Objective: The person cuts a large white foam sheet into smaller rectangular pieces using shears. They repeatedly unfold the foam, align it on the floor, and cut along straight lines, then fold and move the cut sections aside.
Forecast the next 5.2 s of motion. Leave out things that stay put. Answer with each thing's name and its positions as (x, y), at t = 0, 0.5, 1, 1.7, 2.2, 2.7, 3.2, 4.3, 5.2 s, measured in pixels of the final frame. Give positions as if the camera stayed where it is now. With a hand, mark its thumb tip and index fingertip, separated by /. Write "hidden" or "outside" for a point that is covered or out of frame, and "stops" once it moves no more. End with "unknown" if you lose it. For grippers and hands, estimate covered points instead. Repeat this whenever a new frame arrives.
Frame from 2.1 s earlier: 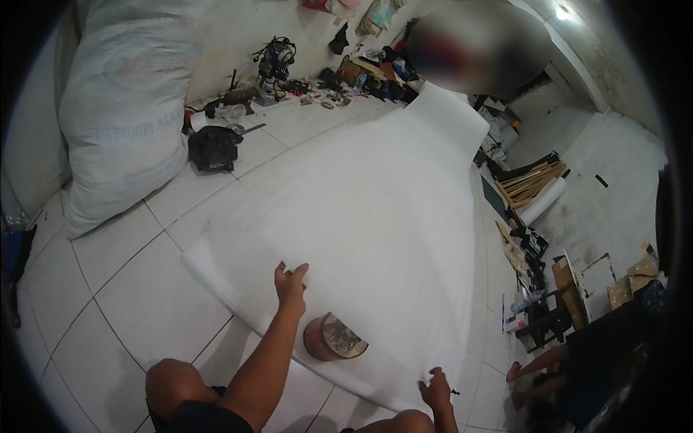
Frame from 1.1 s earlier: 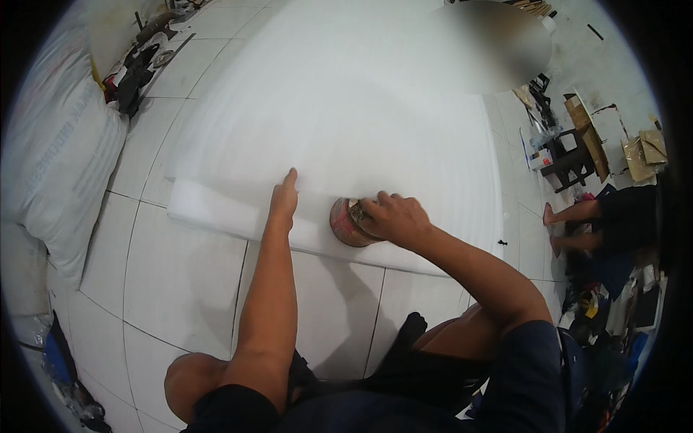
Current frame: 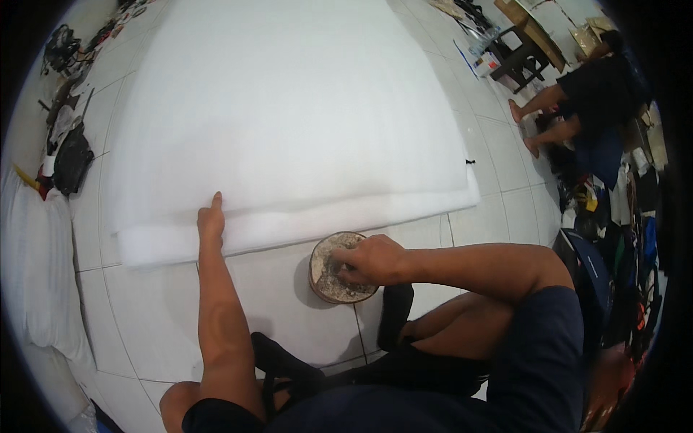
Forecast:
large white foam sheet: (287, 76) (301, 88) (299, 80) (320, 81) (301, 92) (306, 104) (310, 107) (293, 130) (307, 110)
left hand: (218, 192)/(212, 211) (226, 210)/(214, 224) (220, 223)/(219, 229) (76, 198)/(86, 207) (175, 246)/(178, 248) (184, 244)/(185, 247) (184, 239)/(185, 251) (189, 241)/(184, 252) (256, 241)/(241, 205)
right hand: (345, 273)/(344, 259) (381, 249)/(380, 232) (450, 180)/(468, 180) (527, 38)/(527, 28) (461, 169)/(465, 172) (462, 175)/(468, 181) (464, 175)/(470, 180) (427, 174)/(450, 160) (424, 174)/(445, 159)

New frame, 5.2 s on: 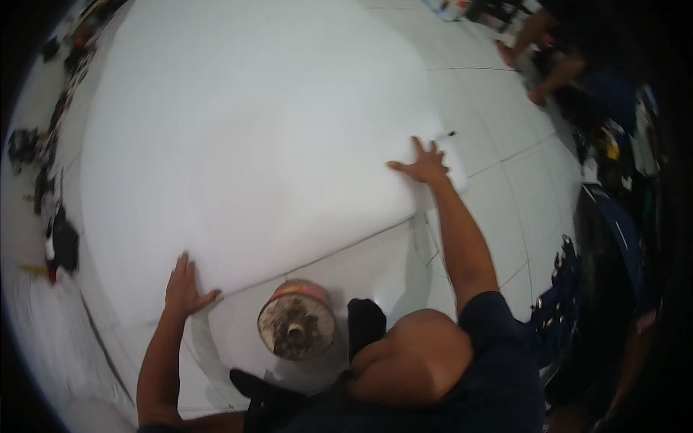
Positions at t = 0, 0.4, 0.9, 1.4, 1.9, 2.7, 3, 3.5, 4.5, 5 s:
round red metal can weight: (297, 320) (297, 320) (297, 320) (297, 320) (297, 320) (278, 255) (248, 199) stops
large white foam sheet: (254, 119) (265, 90) (267, 93) (268, 106) (225, 158) (212, 30) stops
left hand: (213, 293)/(191, 261) (237, 298)/(209, 243) (237, 298)/(223, 243) (243, 297)/(228, 242) (244, 293)/(233, 242) (246, 290)/(236, 239) (249, 294)/(233, 242) outside/(250, 395) (468, 81)/(364, 74) unknown
right hand: (390, 168)/(418, 138) (399, 161)/(429, 139) (432, 149)/(450, 149) (437, 147)/(455, 149) (345, 241)/(343, 217) (285, 253)/(292, 246) (240, 199)/(249, 181) (541, 385)/(552, 354) (607, 74)/(603, 81) (570, 46)/(572, 54)

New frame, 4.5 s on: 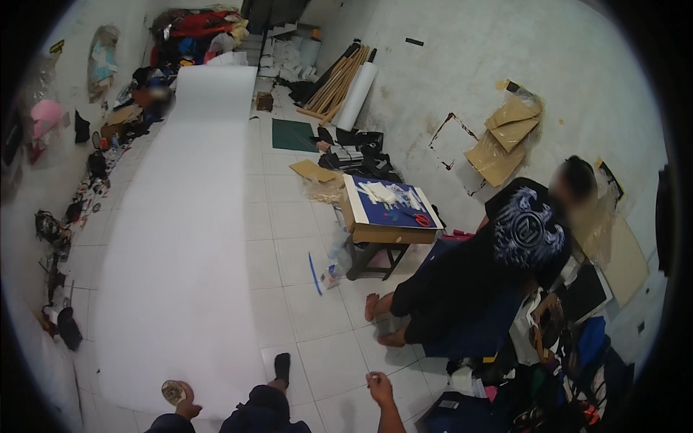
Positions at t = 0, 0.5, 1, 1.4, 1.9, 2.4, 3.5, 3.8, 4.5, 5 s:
large white foam sheet: (184, 233) (184, 233) (184, 233) (184, 233) (184, 233) (184, 233) (184, 233) (233, 121) (222, 134) (224, 134)
left hand: (202, 406)/(190, 396) (290, 249)/(283, 250) (237, 270)/(231, 280) (245, 192)/(236, 199) (261, 128)/(256, 131) (246, 123)/(244, 126) (270, 110)/(271, 113) (251, 134)/(254, 137) (244, 140)/(244, 143) (243, 134)/(244, 138)
right hand: (365, 378)/(370, 378) (381, 337)/(383, 341) (323, 217)/(325, 221) (321, 189)/(323, 193) (328, 166)/(330, 168) (289, 108)/(291, 110) (266, 89)/(267, 91) (257, 91)/(258, 89) (245, 111)/(244, 108) (245, 114)/(245, 117)

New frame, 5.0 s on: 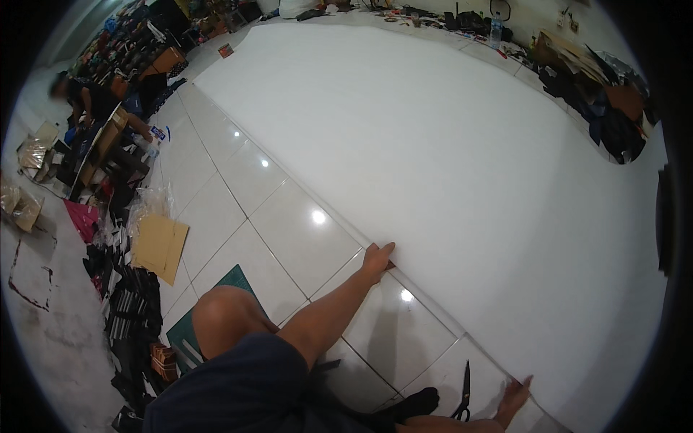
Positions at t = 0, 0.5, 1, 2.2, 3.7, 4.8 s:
large white foam sheet: (417, 157) (431, 140) (428, 118) (425, 144) (449, 199) (418, 150)
left hand: (394, 241)/(390, 247) (394, 233)/(384, 238) (400, 187)/(384, 177) (389, 232)/(367, 230) (371, 228)/(365, 235) (382, 228)/(372, 242)
right hand: (537, 379)/(531, 377) (546, 365)/(540, 358) (596, 360)/(594, 349) (499, 338)/(494, 338) (484, 343)/(481, 344) (457, 343)/(468, 338)

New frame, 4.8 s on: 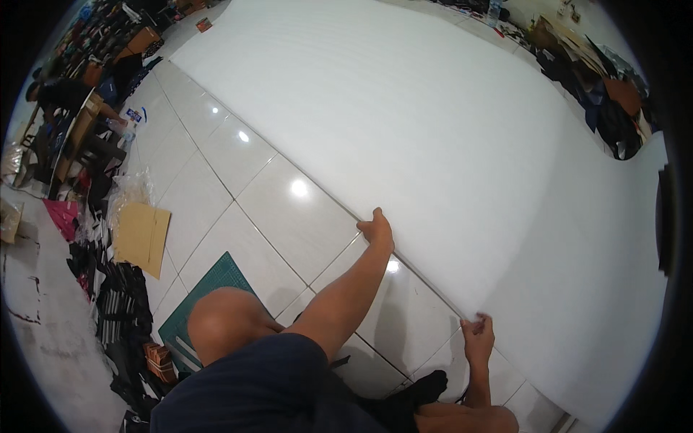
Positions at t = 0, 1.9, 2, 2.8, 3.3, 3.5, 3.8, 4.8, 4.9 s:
large white foam sheet: (417, 124) (474, 188) (474, 187) (453, 176) (417, 138) (420, 131) (410, 127) (460, 181) (457, 165)
left hand: (378, 207)/(366, 221) (382, 210)/(384, 215) (384, 211)/(386, 215) (381, 212)/(384, 220) (386, 219)/(372, 229) (389, 221)/(381, 229) (385, 220)/(381, 228) (411, 241)/(403, 246) (400, 243)/(383, 241)
right hand: (462, 324)/(472, 318) (474, 309)/(482, 300) (473, 301)/(480, 291) (460, 316)/(462, 316) (459, 314)/(466, 300) (465, 316)/(470, 303) (465, 315)/(467, 303) (476, 335)/(485, 321) (482, 351)/(492, 344)

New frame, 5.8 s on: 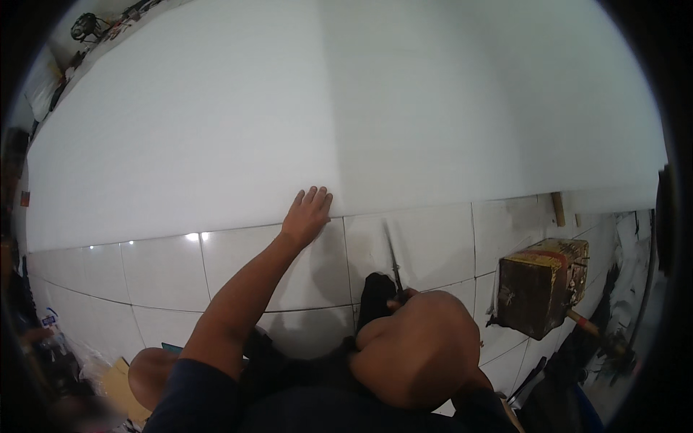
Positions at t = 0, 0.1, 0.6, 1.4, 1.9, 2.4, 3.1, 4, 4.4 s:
large white foam sheet: (233, 119) (233, 119) (239, 119) (240, 111) (233, 100) (231, 98) (237, 86) (232, 62) (236, 65)
large black shears: (395, 267) (383, 263) (361, 232) (351, 193) (345, 154) (340, 135) (337, 84) (326, 42) (328, 31)
left hand: (328, 221)/(331, 197) (329, 220)/(332, 197) (335, 218)/(334, 202) (332, 219)/(331, 212) (329, 222)/(326, 212) (327, 226)/(327, 216) (361, 227)/(347, 195) (363, 212)/(343, 180) (335, 112)/(311, 88)
right hand: (404, 270)/(398, 275) (391, 277)/(385, 284) (346, 266)/(349, 278) (337, 226)/(342, 239) (335, 173)/(342, 195) (332, 160)/(338, 183) (332, 120)/(336, 144) (319, 47)/(325, 68) (320, 49)/(325, 67)

